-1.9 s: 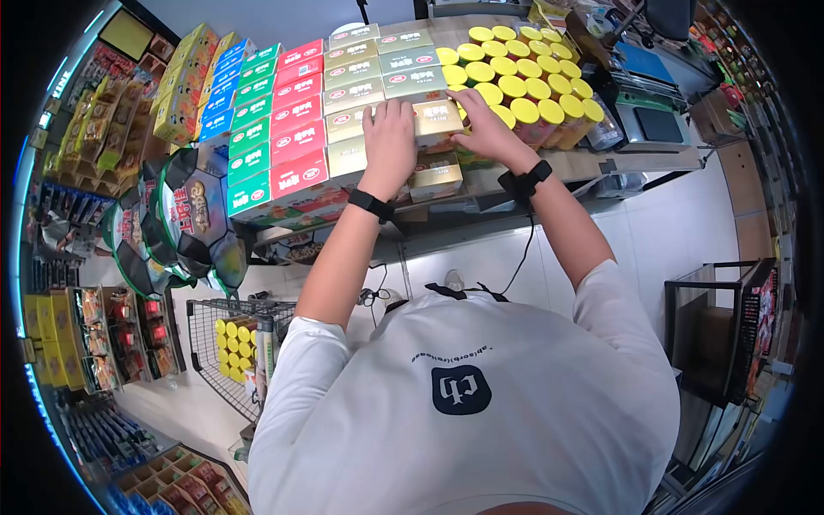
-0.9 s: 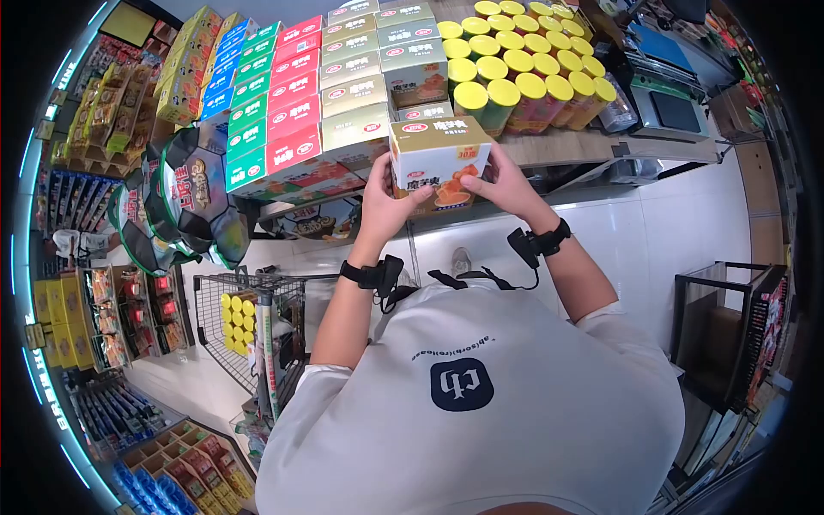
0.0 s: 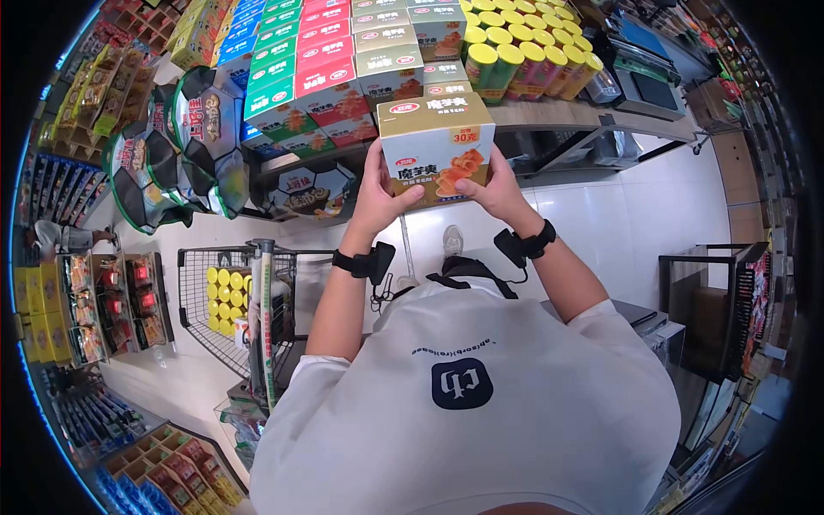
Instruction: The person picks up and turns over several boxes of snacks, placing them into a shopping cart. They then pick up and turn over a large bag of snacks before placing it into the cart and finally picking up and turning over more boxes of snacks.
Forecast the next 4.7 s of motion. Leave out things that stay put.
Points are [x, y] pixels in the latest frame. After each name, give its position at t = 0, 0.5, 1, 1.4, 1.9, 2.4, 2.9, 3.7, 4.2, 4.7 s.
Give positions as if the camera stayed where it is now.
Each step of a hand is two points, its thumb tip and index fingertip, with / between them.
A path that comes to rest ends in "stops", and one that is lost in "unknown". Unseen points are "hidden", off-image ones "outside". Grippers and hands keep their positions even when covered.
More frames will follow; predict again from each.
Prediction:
gold and white konjac snack box: [436, 148] [436, 132] [405, 140] [418, 134] [430, 129] [430, 129] [422, 143] [309, 211] [199, 311] [182, 321]
left hand: [424, 189]/[391, 135] [367, 158]/[405, 143] [399, 148]/[379, 137] [392, 148]/[377, 127] [406, 148]/[397, 133] [409, 151]/[409, 132] [386, 154]/[389, 147] [282, 241]/[290, 232] [187, 345]/[193, 329] [175, 340]/[185, 328]
right hand: [455, 183]/[463, 133] [481, 137]/[442, 142] [438, 139]/[433, 133] [451, 139]/[441, 126] [464, 132]/[468, 110] [450, 140]/[445, 124] [445, 148]/[432, 133] [322, 196]/[314, 191] [203, 303]/[204, 291] [176, 318]/[185, 313]

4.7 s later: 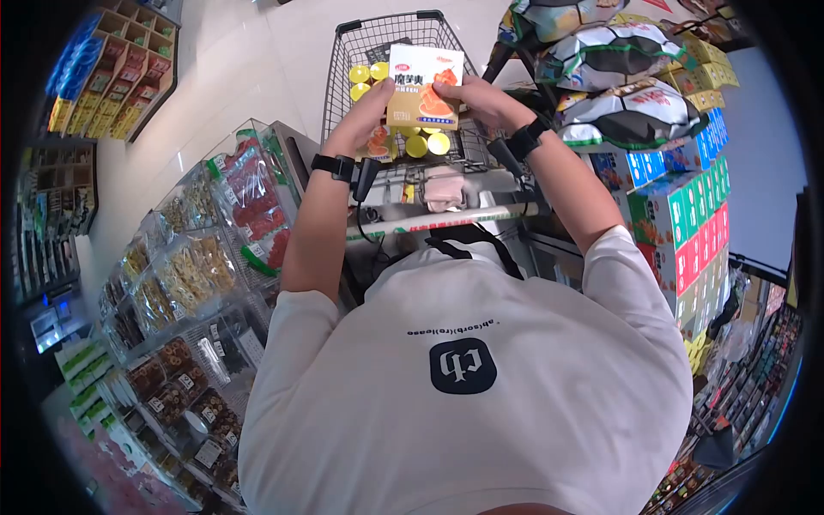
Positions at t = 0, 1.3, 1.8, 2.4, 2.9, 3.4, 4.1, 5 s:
gold and white konjac snack box: [425, 89] [401, 134] [407, 125] stops
gold and white konjac snack box: [685, 306] [685, 306] [685, 306] [685, 306] [685, 306] [685, 306] [670, 317] [690, 335]
left hand: [390, 79]/[404, 86] [377, 152]/[379, 146] [355, 109]/[348, 103] [538, 235]/[541, 228] [635, 322]/[638, 318] [680, 325]/[700, 321] [664, 312]/[689, 316] [695, 334]/[690, 329]
right hand: [435, 84]/[434, 89] [415, 123]/[422, 130] [469, 114]/[467, 100] [584, 280]/[595, 262] [627, 365]/[637, 358] [660, 357]/[677, 352] [655, 329]/[677, 325] [690, 365]/[690, 347]

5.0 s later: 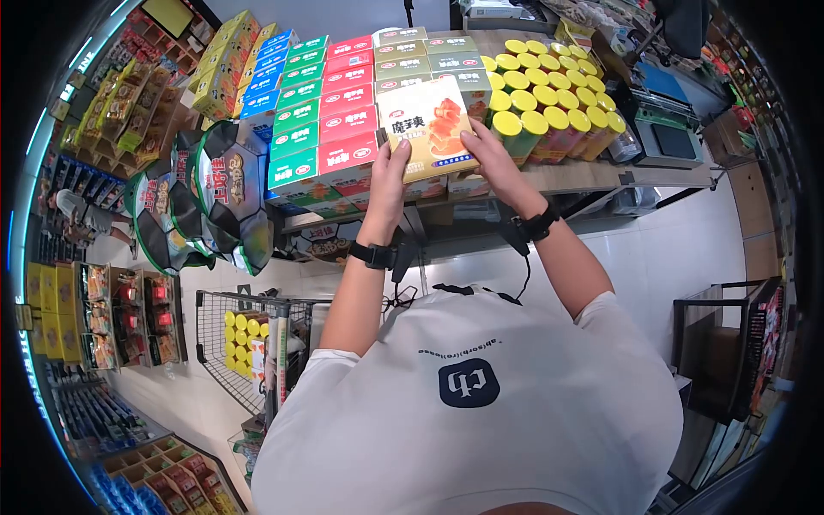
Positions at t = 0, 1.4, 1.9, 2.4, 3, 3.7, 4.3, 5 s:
gold and white konjac snack box: [427, 129] [421, 132] [441, 132] [410, 135] [429, 139] [397, 159] [385, 156] [424, 147]
left hand: [400, 140]/[411, 136] [387, 144]/[392, 137] [395, 153]/[406, 135] [391, 151]/[377, 133] [434, 164]/[391, 131] [382, 163]/[414, 156] [371, 162]/[400, 147] [392, 171]/[377, 150]
right hand: [467, 127]/[459, 118] [455, 143]/[469, 118] [467, 138]/[446, 123] [451, 139]/[459, 115] [445, 137]/[459, 116] [406, 177]/[430, 116] [405, 202]/[418, 120] [456, 144]/[439, 144]

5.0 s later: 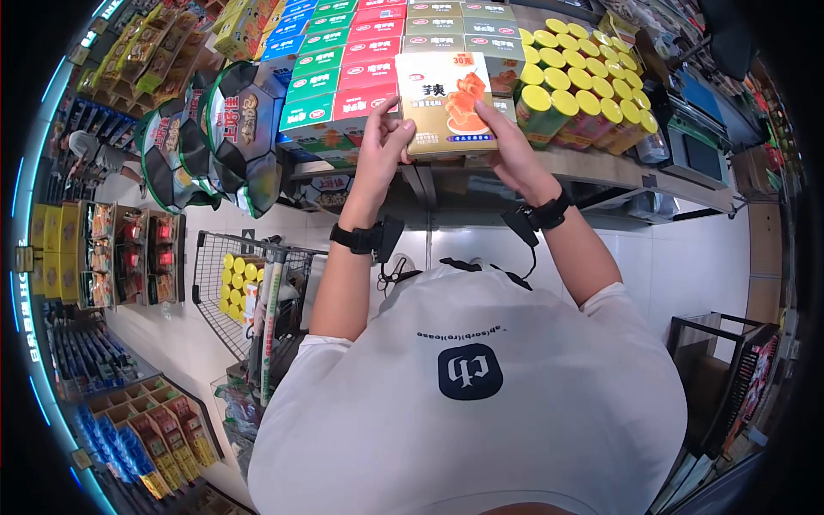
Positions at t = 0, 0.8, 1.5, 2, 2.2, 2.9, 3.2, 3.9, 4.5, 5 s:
gold and white konjac snack box: [445, 104] [388, 176] [286, 211] [313, 208] [318, 211] [220, 302] [183, 323] [227, 309] [233, 318] [232, 317]
left hand: [407, 123]/[396, 101] [358, 183]/[346, 161] [285, 265]/[232, 217] [301, 244]/[259, 216] [306, 248]/[263, 222] [207, 331]/[201, 321] [177, 344]/[167, 341] [217, 315]/[211, 317] [230, 336]/[228, 334] [209, 369]/[209, 366]
right hand: [479, 105]/[461, 104] [413, 169]/[408, 163] [307, 236]/[294, 190] [334, 207]/[301, 168] [338, 203]/[307, 160] [216, 312]/[203, 274] [168, 328]/[164, 312] [214, 304]/[219, 293] [237, 304]/[238, 300] [218, 296]/[213, 294]

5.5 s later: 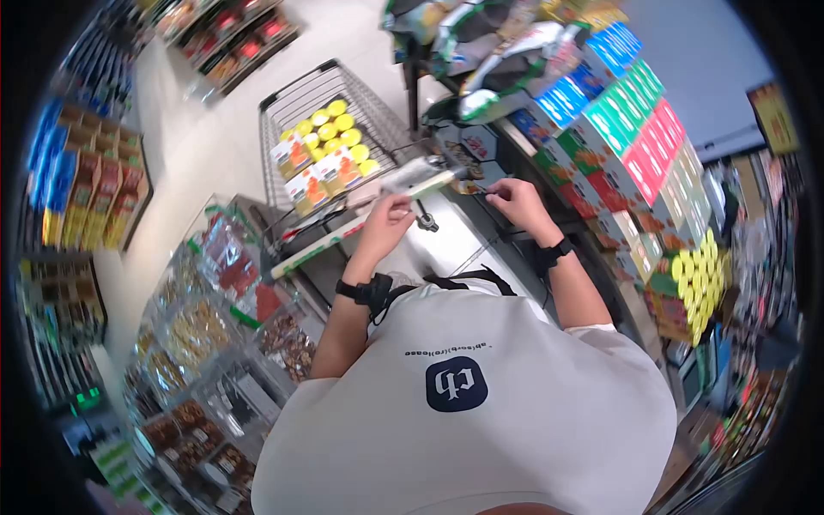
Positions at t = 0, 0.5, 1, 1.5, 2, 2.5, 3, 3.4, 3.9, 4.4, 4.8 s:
gold and white konjac snack box: [662, 212] [662, 212] [662, 212] [662, 212] [668, 211] [659, 212] [714, 211] [688, 216] [685, 222] [686, 221] [701, 216]
left hand: [413, 213]/[408, 203] [569, 238]/[561, 237] [608, 238]/[601, 238] [617, 242]/[618, 236] [670, 207]/[686, 200] [654, 206]/[676, 196] [718, 219]/[742, 180] [699, 228]/[693, 208] [691, 226]/[687, 213] [693, 226]/[687, 214] [704, 246]/[706, 216]
right hand: [489, 197]/[493, 192] [611, 281]/[613, 271] [635, 293]/[634, 292] [628, 289]/[632, 281] [677, 241]/[692, 226] [666, 240]/[688, 218] [719, 245]/[741, 235] [710, 244]/[707, 231] [713, 254]/[704, 237] [713, 255]/[705, 237] [717, 258]/[725, 245]

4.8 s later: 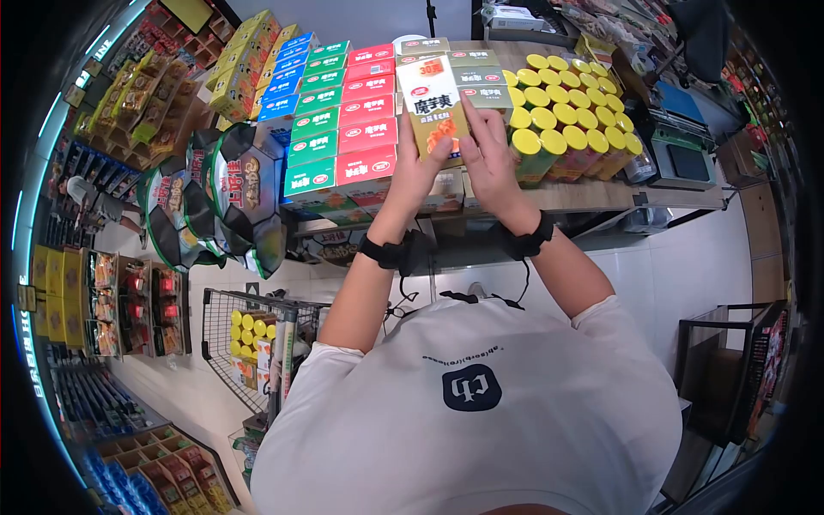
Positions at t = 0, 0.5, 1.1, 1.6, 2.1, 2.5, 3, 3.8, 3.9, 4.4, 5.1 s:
gold and white konjac snack box: [434, 109] [453, 121] [448, 131] [453, 140] [450, 146] [335, 196] [210, 355] [223, 358] [234, 354] [235, 349] [202, 376]
left hand: [448, 142]/[424, 111] [422, 148]/[414, 122] [426, 148]/[415, 133] [432, 143]/[453, 134] [430, 158]/[412, 146] [311, 221]/[303, 206] [204, 375]/[212, 365] [224, 364]/[229, 364] [232, 358]/[237, 360] [247, 356]/[245, 359] [244, 407]/[241, 406]
right hand: [464, 134]/[470, 99] [476, 128]/[464, 117] [482, 135]/[485, 107] [485, 130]/[475, 110] [470, 135]/[463, 120] [341, 189]/[342, 158] [204, 352]/[198, 322] [220, 355]/[219, 337] [231, 349]/[231, 333] [246, 343]/[242, 332] [232, 349]/[231, 342]

